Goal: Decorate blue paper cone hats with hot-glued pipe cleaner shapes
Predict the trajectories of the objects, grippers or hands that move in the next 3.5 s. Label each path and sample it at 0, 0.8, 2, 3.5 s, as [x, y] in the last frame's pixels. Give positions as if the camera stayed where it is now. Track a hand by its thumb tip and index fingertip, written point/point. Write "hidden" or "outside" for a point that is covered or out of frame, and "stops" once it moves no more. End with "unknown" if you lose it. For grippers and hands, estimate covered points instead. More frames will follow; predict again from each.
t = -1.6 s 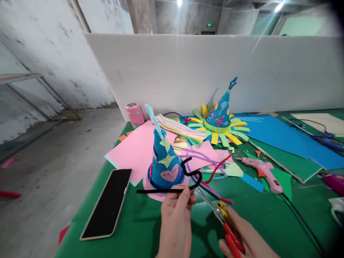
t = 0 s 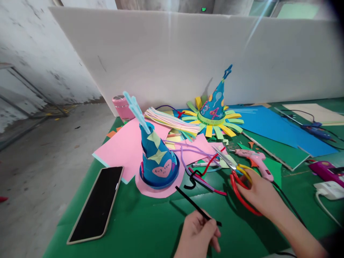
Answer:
black pipe cleaner shaped like a 5: [193, 178] [191, 180] [196, 186] [193, 182]
straight black pipe cleaner piece: [198, 206] [194, 212] [188, 164] [188, 164]
left hand: [217, 217]/[214, 226] [208, 234]/[209, 237] [192, 186]/[196, 188] [193, 190]/[196, 184]
right hand: [234, 180]/[237, 173] [204, 173]/[202, 177] [205, 174]/[204, 178] [195, 178]/[199, 184]

